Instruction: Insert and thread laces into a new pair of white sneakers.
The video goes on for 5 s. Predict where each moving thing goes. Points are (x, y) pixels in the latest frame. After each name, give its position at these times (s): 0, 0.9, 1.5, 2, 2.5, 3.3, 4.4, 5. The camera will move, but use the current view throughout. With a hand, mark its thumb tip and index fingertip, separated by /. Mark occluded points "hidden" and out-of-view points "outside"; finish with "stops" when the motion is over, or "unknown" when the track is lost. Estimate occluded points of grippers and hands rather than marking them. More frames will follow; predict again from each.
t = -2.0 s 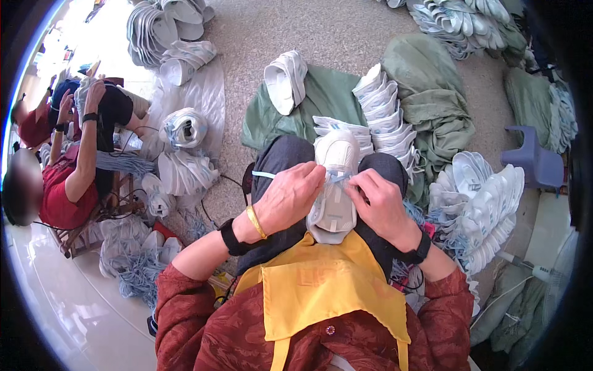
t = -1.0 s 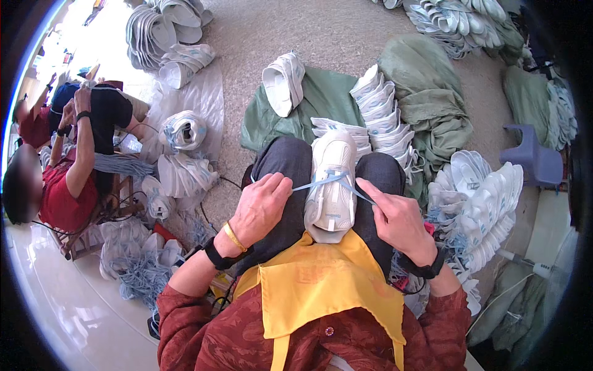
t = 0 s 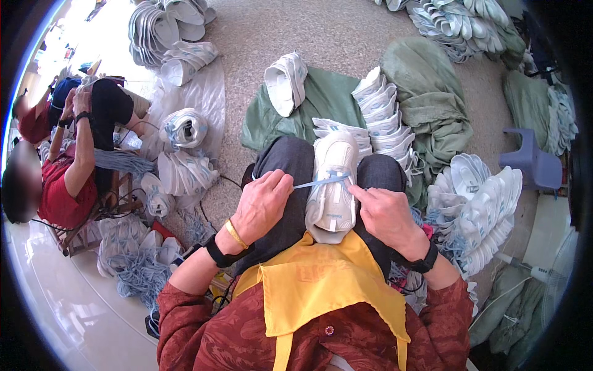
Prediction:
left hand: (289, 190)/(286, 188) (186, 194)/(183, 194) (115, 194)/(114, 198) (106, 194)/(105, 198) (112, 183)/(111, 183) (282, 223)/(274, 219) (306, 184)/(297, 179) (315, 169)/(301, 165)
right hand: (366, 206)/(352, 186) (467, 221)/(466, 214) (502, 235)/(502, 227) (510, 241)/(510, 235) (498, 226)/(494, 230) (373, 216)/(365, 213) (354, 176)/(352, 171) (354, 175)/(354, 171)

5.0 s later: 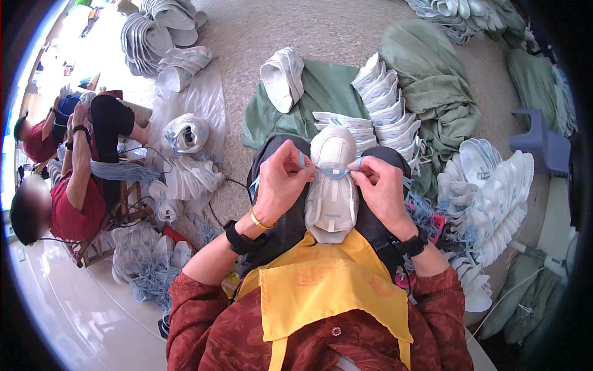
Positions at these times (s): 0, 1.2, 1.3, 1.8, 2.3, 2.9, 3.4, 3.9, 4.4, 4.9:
left hand: (312, 167)/(297, 164) (311, 172)/(296, 170) (311, 172)/(296, 169) (312, 169)/(298, 172) (315, 174)/(299, 173) (317, 174)/(301, 171) (318, 176)/(301, 177) (321, 176)/(312, 175) (320, 176)/(314, 176) (329, 189)/(317, 178)
right hand: (354, 171)/(353, 167) (354, 172)/(353, 167) (355, 172)/(353, 167) (354, 172)/(353, 166) (357, 171)/(353, 167) (354, 171)/(357, 168) (351, 184)/(356, 176) (356, 182)/(357, 174) (359, 184)/(356, 171) (357, 185)/(354, 179)

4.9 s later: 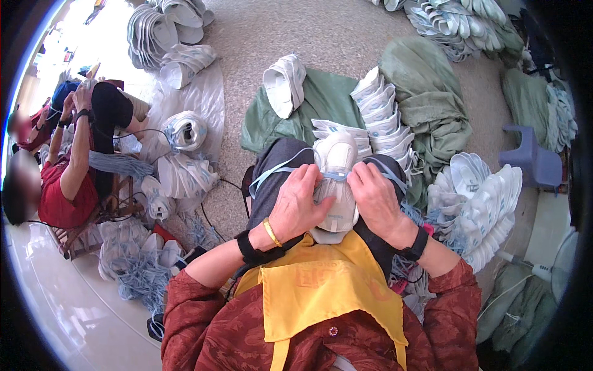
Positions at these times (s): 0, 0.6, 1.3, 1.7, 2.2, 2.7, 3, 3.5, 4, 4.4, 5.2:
light blue shoelace: (335, 176) (330, 174) (328, 173) (337, 179) (348, 179) (344, 172) (334, 179) (333, 178) (335, 178) stops
left hand: (329, 192)/(319, 180) (322, 191)/(321, 179) (317, 187)/(320, 177) (322, 184)/(319, 178) (341, 185)/(344, 177) (333, 178)/(329, 179) (250, 168)/(246, 177) (224, 173)/(216, 172) (308, 170)/(311, 164) (320, 180)/(321, 174) (323, 186)/(318, 181)
right hand: (356, 189)/(354, 183) (332, 186)/(335, 184) (326, 182)/(333, 181) (381, 204)/(387, 207) (367, 174)/(371, 180) (383, 161)/(381, 173) (433, 201)/(434, 207) (430, 200)/(428, 195) (362, 190)/(364, 190) (396, 230)/(398, 235) (357, 185)/(356, 176)

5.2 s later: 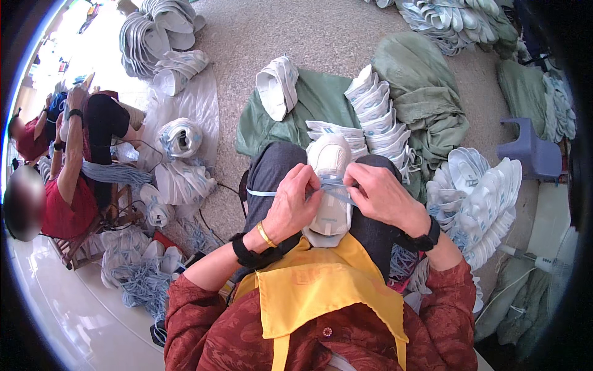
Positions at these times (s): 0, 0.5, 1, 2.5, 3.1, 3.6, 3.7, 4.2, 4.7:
light blue shoelace: (332, 185) (332, 185) (331, 185) (331, 184) (331, 183) (330, 182) (330, 182) (329, 179) (320, 173)
left hand: (317, 190)/(312, 185) (318, 198)/(313, 192) (279, 220)/(273, 215) (247, 198)/(239, 194) (251, 170)/(244, 169) (253, 165)/(246, 164) stops
right hand: (351, 188)/(350, 179) (353, 191)/(356, 193) (350, 182)/(349, 182) (359, 203)/(360, 196) (342, 198)/(344, 191) (341, 192)/(343, 194) (342, 193)/(344, 192) (335, 193)/(332, 187) (331, 187)/(331, 185)

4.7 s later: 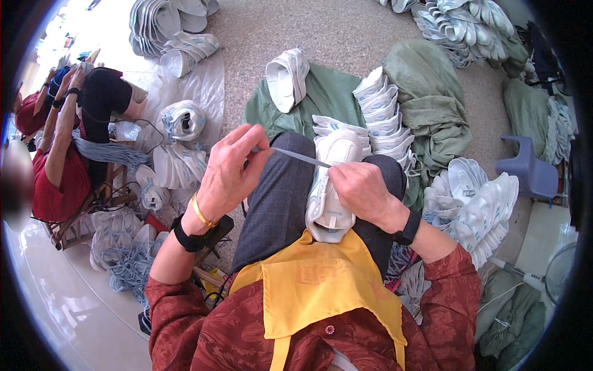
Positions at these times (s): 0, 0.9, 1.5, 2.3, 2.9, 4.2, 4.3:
light blue shoelace: (329, 167) (338, 178) stops
left hand: (265, 153)/(259, 150) (267, 209)/(267, 198) (310, 192)/(309, 190) (241, 186)/(239, 182) (131, 175)/(128, 176) (253, 217)/(249, 217) (267, 221)/(263, 219)
right hand: (338, 183)/(339, 180) (357, 199)/(354, 191) (358, 197)/(356, 190) (417, 200)/(415, 191) (488, 225)/(487, 217) (381, 217)/(373, 213) (372, 215)/(364, 210)

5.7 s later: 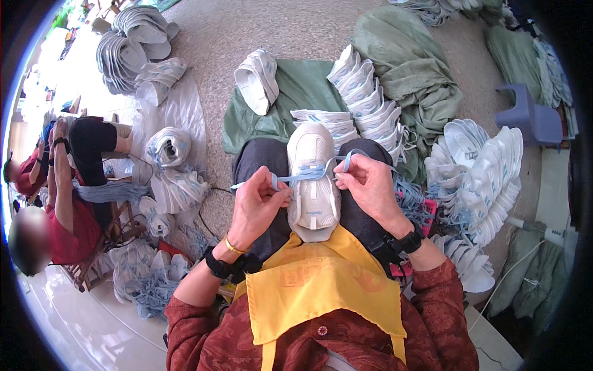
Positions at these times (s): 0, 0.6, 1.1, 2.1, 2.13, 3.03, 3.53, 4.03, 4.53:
left hand: (286, 190)/(275, 190) (288, 184)/(273, 184) (287, 182)/(272, 182) (297, 180)/(282, 178) (297, 180)/(282, 178) (298, 180)/(286, 179) (301, 186)/(293, 180) (301, 193)/(296, 181) (297, 189)/(295, 181)
right hand: (341, 175)/(338, 173) (341, 174)/(341, 171) (336, 177)/(337, 172) (339, 174)/(345, 171) (339, 174)/(345, 171) (340, 184)/(335, 172) (336, 182)/(335, 178) (310, 185)/(312, 181) (311, 187)/(310, 185)

